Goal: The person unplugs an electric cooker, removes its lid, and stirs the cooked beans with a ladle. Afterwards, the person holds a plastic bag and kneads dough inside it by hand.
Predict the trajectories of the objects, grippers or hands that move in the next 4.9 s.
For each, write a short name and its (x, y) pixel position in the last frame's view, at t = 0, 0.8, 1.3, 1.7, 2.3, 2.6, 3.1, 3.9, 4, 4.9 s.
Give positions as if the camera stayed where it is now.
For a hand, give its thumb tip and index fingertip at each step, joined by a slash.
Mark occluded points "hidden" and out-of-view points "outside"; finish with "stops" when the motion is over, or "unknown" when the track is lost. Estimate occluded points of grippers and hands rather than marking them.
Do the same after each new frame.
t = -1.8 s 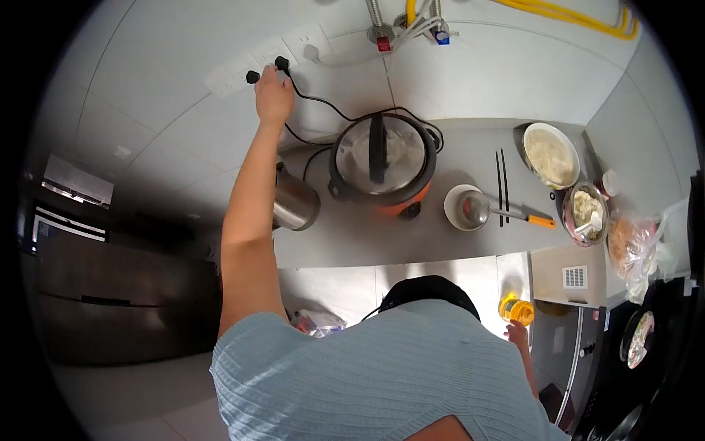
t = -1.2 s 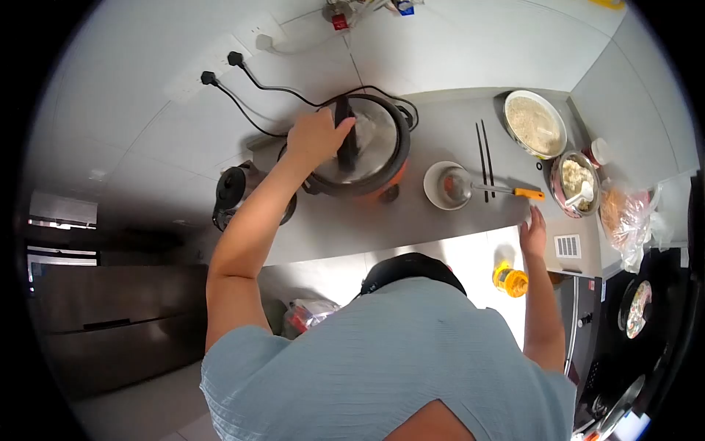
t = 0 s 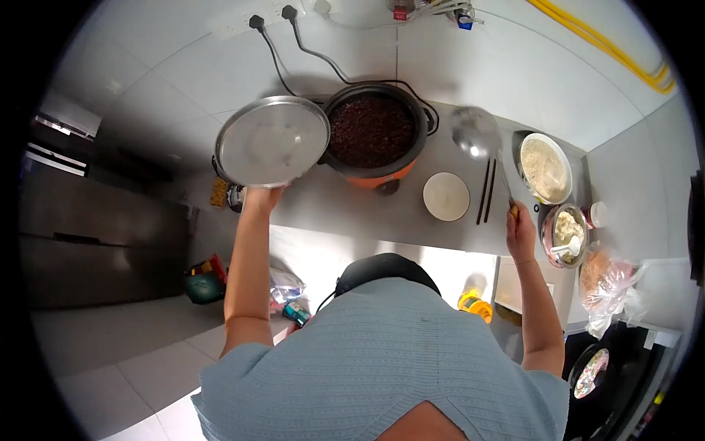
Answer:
steel cooker lid with black handle: (272, 141) (301, 225) (300, 214) (297, 211) (292, 193) stops
steel ladle with orange handle: (503, 179) (415, 137) (405, 157) (398, 147) (411, 137) (398, 146) (392, 151) (403, 131) (407, 136) (396, 142)
left hand: (269, 156)/(276, 151) (299, 241)/(301, 229) (298, 229)/(303, 220) (300, 226)/(304, 217) (297, 218)/(301, 212) (300, 226)/(303, 216) (302, 234)/(308, 228) (312, 189)/(312, 189) (313, 175)/(312, 179) (321, 165)/(318, 178)
right hand: (509, 216)/(513, 204) (427, 167)/(434, 161) (410, 169)/(405, 181) (401, 183)/(405, 185) (421, 176)/(431, 153) (395, 170)/(401, 181) (393, 170)/(390, 177) (411, 174)/(420, 150) (414, 175)/(422, 158) (399, 177)/(401, 183)

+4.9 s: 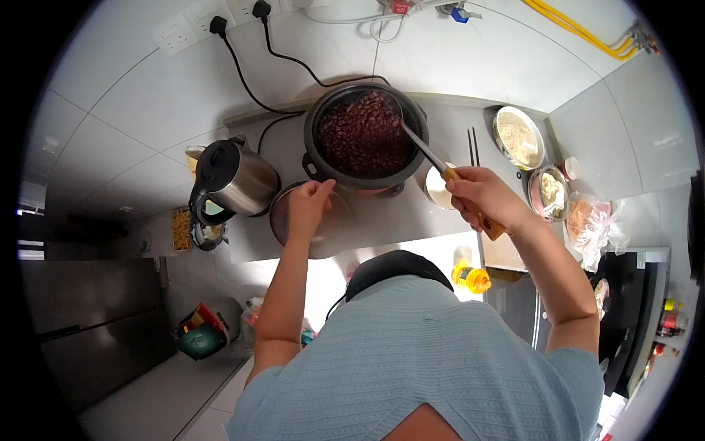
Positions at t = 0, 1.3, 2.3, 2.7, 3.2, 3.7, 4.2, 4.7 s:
steel ladle with orange handle: (423, 147) (427, 146) (417, 136) (423, 148) (427, 145) (435, 152) (414, 181) (412, 160)
left hand: (331, 183)/(328, 198) (332, 173)/(335, 188) (340, 187)/(345, 196) (343, 185)/(349, 195) (349, 220)/(345, 235) (341, 268)/(338, 281) (325, 264)/(335, 271) (333, 271)/(339, 277)
right hand: (449, 185)/(445, 189) (456, 177)/(454, 184) (440, 173)/(445, 157) (441, 165)/(445, 176) (457, 186)/(457, 191) (471, 212)/(470, 180) (447, 226)/(448, 192) (445, 203)/(445, 170)

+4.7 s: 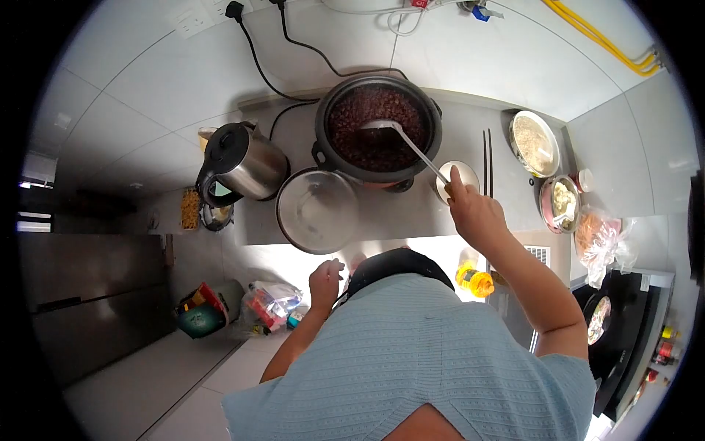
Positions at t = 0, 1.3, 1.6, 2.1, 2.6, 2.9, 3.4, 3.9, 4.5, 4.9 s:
steel ladle with orange handle: (423, 157) (433, 137) (439, 128) (450, 118) (454, 113) (447, 123) (432, 140) (448, 129) (458, 119) (457, 110)
left hand: (335, 262)/(341, 269) (362, 255)/(364, 257) (360, 263)/(363, 265) (361, 262)/(367, 264) (360, 258)/(362, 262) (350, 250)/(351, 252) (356, 174)/(355, 191) (358, 180)/(357, 195) (327, 298)/(334, 303) (331, 308)/(335, 309)
right hand: (453, 203)/(456, 170) (463, 142)/(459, 138) (477, 107)/(466, 112) (497, 100)/(482, 103) (497, 129)/(485, 120) (473, 167)/(469, 153) (452, 152)/(449, 142) (483, 105)/(472, 113) (503, 101)/(488, 106) (499, 113)/(486, 109)

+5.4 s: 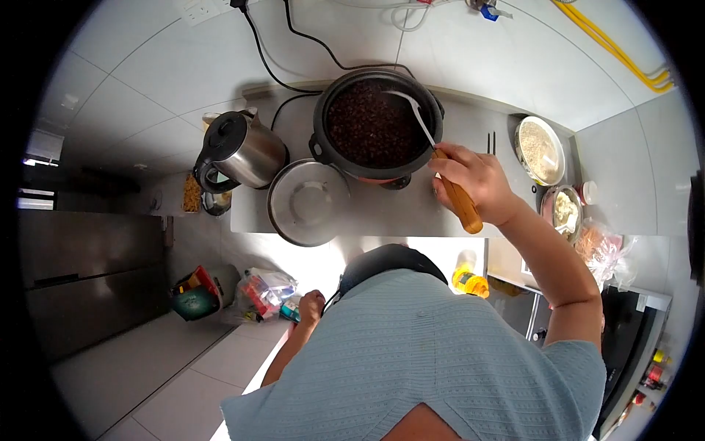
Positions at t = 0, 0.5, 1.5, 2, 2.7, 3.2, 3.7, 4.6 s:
steel ladle with orange handle: (427, 133) (449, 131) (403, 121) (425, 145) (393, 135) (414, 122) (390, 131) (381, 122)
left hand: (319, 297)/(324, 299) (321, 302)/(323, 303) (320, 298)/(323, 299) (321, 298)/(324, 299) (324, 304)/(327, 304) (329, 300)/(328, 300) (328, 309)/(330, 310) (332, 312)/(334, 312)
right hand: (440, 180)/(439, 167) (496, 122)/(480, 122) (431, 187)/(428, 169) (464, 215)/(451, 201) (436, 188)/(418, 177) (454, 183)/(443, 177) (432, 177)/(417, 168) (426, 166)/(406, 154)

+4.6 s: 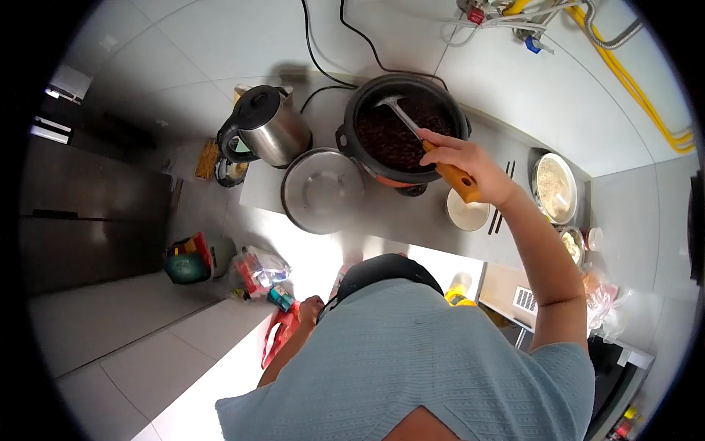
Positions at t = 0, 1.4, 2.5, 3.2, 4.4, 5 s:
steel ladle with orange handle: (412, 125) (404, 138) (429, 126) (485, 149) (432, 172) (445, 168)
right hand: (446, 176)/(430, 160) (451, 185)/(439, 180) (449, 164)/(446, 159) (519, 204)/(521, 203) (457, 239)/(458, 230) (460, 192)/(462, 185)

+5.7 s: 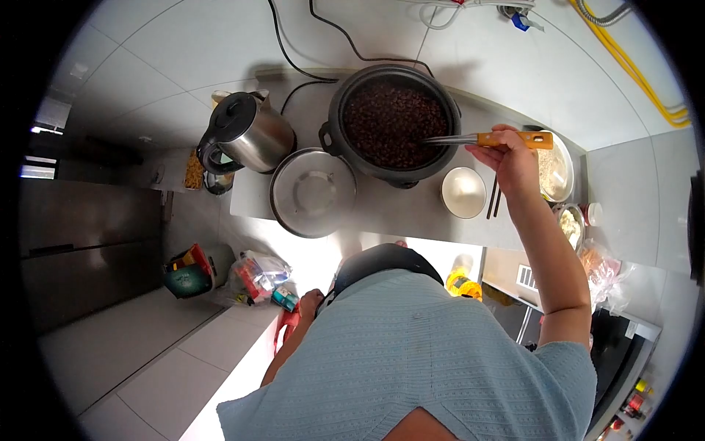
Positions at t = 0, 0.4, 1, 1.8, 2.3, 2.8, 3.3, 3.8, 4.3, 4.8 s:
steel ladle with orange handle: (455, 139) (467, 129) (463, 132) (461, 153) (460, 140) (426, 146) (411, 164) (433, 157) (442, 156) (477, 139)
left hand: (321, 297)/(322, 297) (324, 294)/(321, 294) (325, 293)/(321, 292) (311, 286)/(311, 286) unknown
right hand: (500, 133)/(492, 128) (517, 129)/(509, 121) (479, 194)/(483, 189) (501, 168)/(499, 161) (490, 182)/(494, 172) (419, 208)/(416, 193) (385, 232)/(395, 210) (426, 186)/(441, 179) (459, 170)/(458, 163) (499, 138)/(490, 137)

